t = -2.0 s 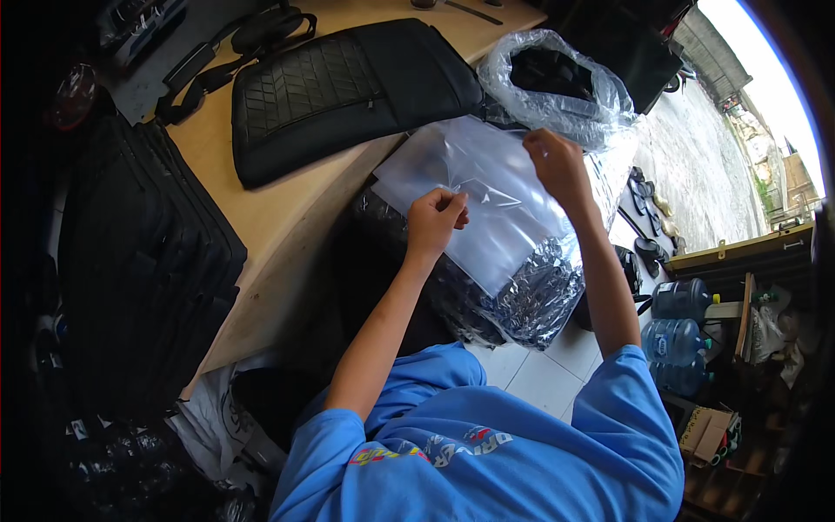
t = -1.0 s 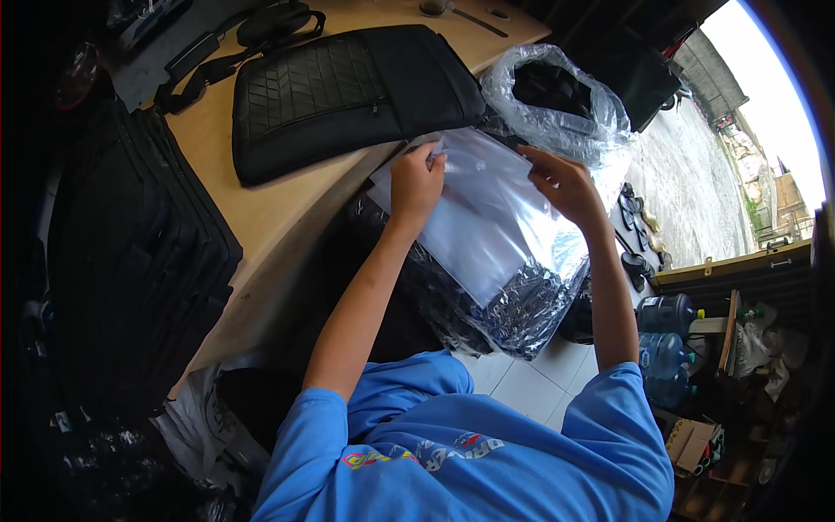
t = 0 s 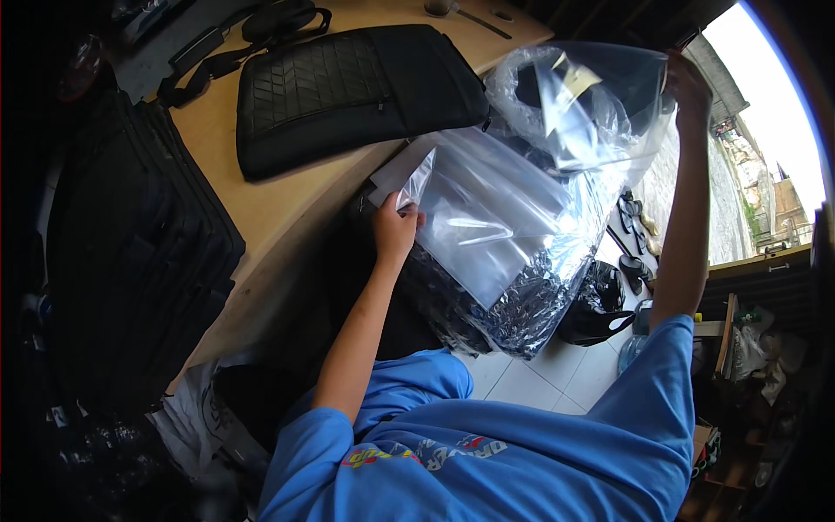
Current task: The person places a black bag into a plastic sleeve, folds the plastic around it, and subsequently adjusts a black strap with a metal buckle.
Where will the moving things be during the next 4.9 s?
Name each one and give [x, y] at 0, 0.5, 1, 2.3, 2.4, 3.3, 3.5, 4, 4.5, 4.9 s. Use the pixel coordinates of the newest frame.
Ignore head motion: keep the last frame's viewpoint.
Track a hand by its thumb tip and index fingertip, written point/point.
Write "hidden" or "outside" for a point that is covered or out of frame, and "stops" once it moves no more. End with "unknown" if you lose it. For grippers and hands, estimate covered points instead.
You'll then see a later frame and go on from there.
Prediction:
black chevron-pattern bag: [359, 94] [359, 94] [359, 94] [364, 89] [365, 87] [546, 127] [574, 147] [573, 216] [518, 199] [457, 180]
clear plastic sleeve: [587, 117] [606, 89] [649, 18] [367, 232] [264, 137] outside outside [271, 106] [296, 102] [295, 101]
left hand: [410, 200]/[408, 189] [413, 206]/[408, 180] [466, 217]/[448, 172] [203, 143]/[216, 103] unknown

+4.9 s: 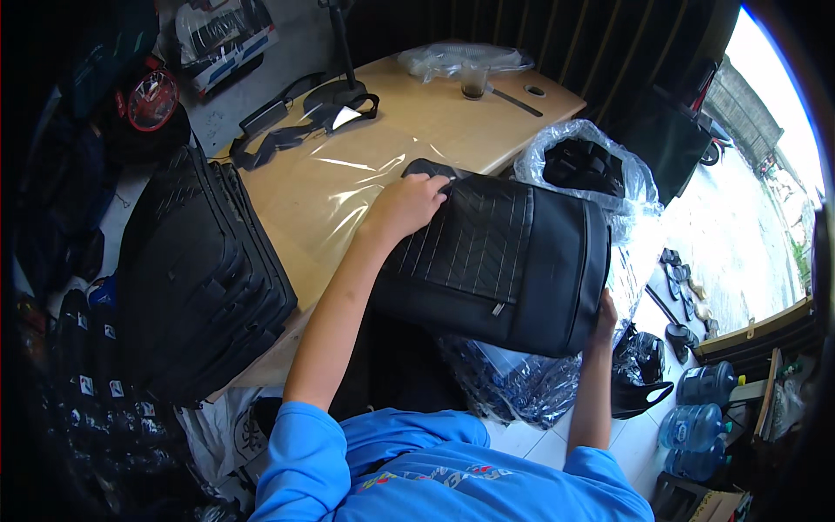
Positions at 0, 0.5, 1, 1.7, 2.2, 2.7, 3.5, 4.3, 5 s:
clear plastic sleeve: [352, 183] [349, 183] [348, 189] [340, 193] [346, 194] [342, 194] [343, 173] [361, 167] [373, 170]
left hand: [443, 191]/[445, 180] [427, 208]/[431, 192] [362, 257]/[355, 249] [361, 263]/[361, 247] [364, 268]/[368, 255] [366, 262]/[370, 250] [375, 215]/[349, 200] [450, 175]/[441, 160] [519, 148]/[507, 152]
right hand: [599, 283]/[580, 275] [581, 305]/[574, 295] [590, 298]/[579, 298] [593, 297]/[582, 296] [591, 303]/[582, 301] [589, 306]/[578, 303] [574, 316]/[565, 312] [565, 322]/[554, 316] [565, 291]/[556, 284]

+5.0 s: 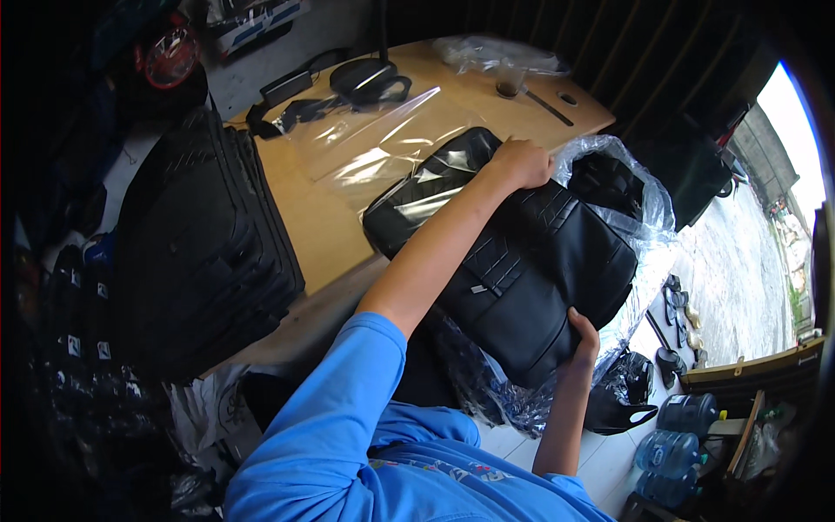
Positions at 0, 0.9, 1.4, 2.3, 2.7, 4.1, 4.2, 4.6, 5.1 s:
black chevron-pattern bag: [515, 254] [491, 255] [498, 250] [489, 244] [469, 244] [452, 230] [457, 231] stops
clear plastic sleeve: [398, 157] [410, 169] [419, 180] [413, 160] [404, 175] [404, 170] [405, 173] [416, 164] [412, 166]
left hand: [550, 159]/[537, 160] [421, 213]/[415, 201] [396, 201]/[343, 172] [555, 160]/[540, 159] [494, 214]/[487, 170] [372, 243]/[374, 235] [378, 244]/[382, 235] [366, 232]/[367, 220] [368, 217]/[370, 208]
right hand: [575, 308]/[565, 300] [549, 311]/[542, 302] [552, 307]/[554, 290] [539, 283]/[540, 267] [529, 279]/[527, 268] [501, 277]/[501, 264] [503, 274]/[504, 261] [502, 260]/[496, 249] [500, 267]/[496, 257]

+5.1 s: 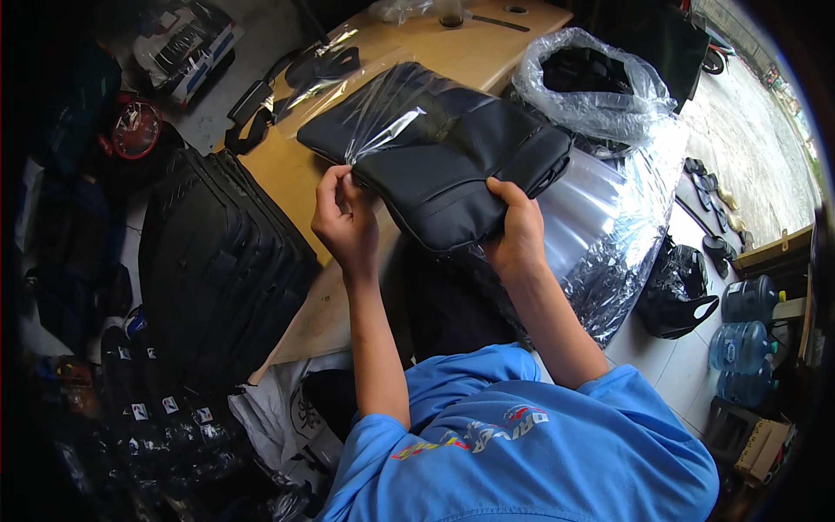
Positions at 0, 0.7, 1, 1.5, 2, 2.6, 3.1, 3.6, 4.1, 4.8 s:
black chevron-pattern bag: [441, 150] [466, 150] [432, 126] [390, 118] [371, 139] [368, 126] [375, 126] [392, 133] [387, 134] outside
clear plastic sleeve: [372, 111] [372, 109] [378, 108] [393, 120] [383, 147] [382, 146] [386, 152] [408, 152] [403, 155] outside
left hand: [349, 172]/[348, 164] [506, 56]/[493, 67] [535, 46]/[519, 62] [564, 62]/[546, 77] [486, 146]/[486, 134] [473, 179]/[471, 141] [413, 263]/[410, 235] [381, 220]/[384, 219] [423, 201]/[421, 191] [446, 149]/[403, 103]
right hand: [494, 172]/[490, 165] [541, 189]/[533, 160] [528, 156]/[521, 138] [473, 127]/[457, 133] [462, 130]/[441, 135] [430, 126]/[417, 135] [435, 126]/[423, 129] [490, 161]/[480, 155] [625, 145]/[612, 150] [595, 80]/[581, 68]

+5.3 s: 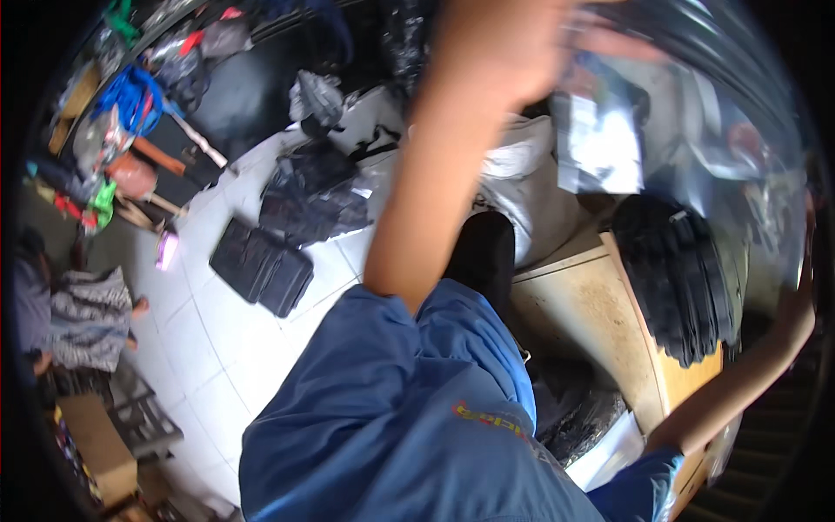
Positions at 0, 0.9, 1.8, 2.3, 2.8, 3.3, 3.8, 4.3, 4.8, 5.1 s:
black chevron-pattern bag: [724, 78] [259, 258] [313, 184] [405, 172] [405, 172] [405, 172] hidden hidden hidden hidden
clear plastic sleeve: [691, 111] [294, 237] [330, 194] [430, 179] [430, 179] [430, 179] hidden hidden hidden hidden
black chevron-pattern bag: [718, 274] [718, 274] [718, 274] [723, 234] [733, 245] [751, 286] [747, 373] [717, 405] [712, 430] [686, 408]
left hand: outside [263, 256]/[255, 256] [337, 222]/[334, 213] [653, 187]/[659, 176] [661, 169]/[671, 165] [697, 252]/[703, 237] [715, 385]/[725, 387] [682, 457]/[683, 454] [698, 392]/[699, 390] [663, 390]/[663, 388]

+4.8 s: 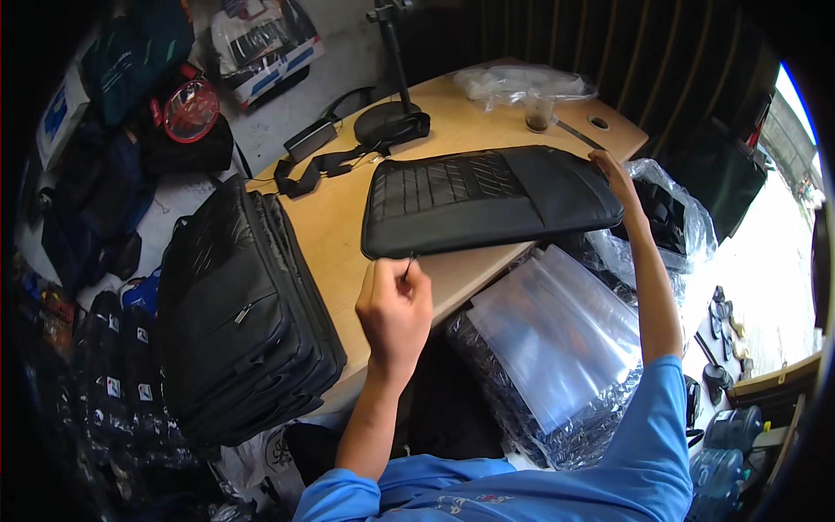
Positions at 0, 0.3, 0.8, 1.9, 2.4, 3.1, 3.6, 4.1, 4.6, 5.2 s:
black chevron-pattern bag: [489, 198] [469, 217] [435, 229] stops
black strap with metal buckle: [326, 164] [326, 164] [327, 167] [323, 61] [392, 254] [369, 346] [375, 308] [394, 316] [449, 312] [494, 345]
left hand: [413, 265]/[407, 270] [415, 322]/[409, 327] [435, 347]/[423, 334] [416, 435]/[409, 414] [276, 407]/[237, 340] [246, 395]/[160, 264] [331, 322]/[286, 256] [412, 360]/[347, 272] [376, 357]/[382, 327] [369, 366]/[382, 345]
right hand: [597, 160]/[592, 150] [563, 148]/[551, 142] [408, 140]/[401, 137] outside [176, 62]/[164, 41] [279, 469]/[110, 336] [241, 355]/[218, 305] [265, 349]/[234, 291] [613, 280]/[588, 243] [681, 329]/[670, 258]

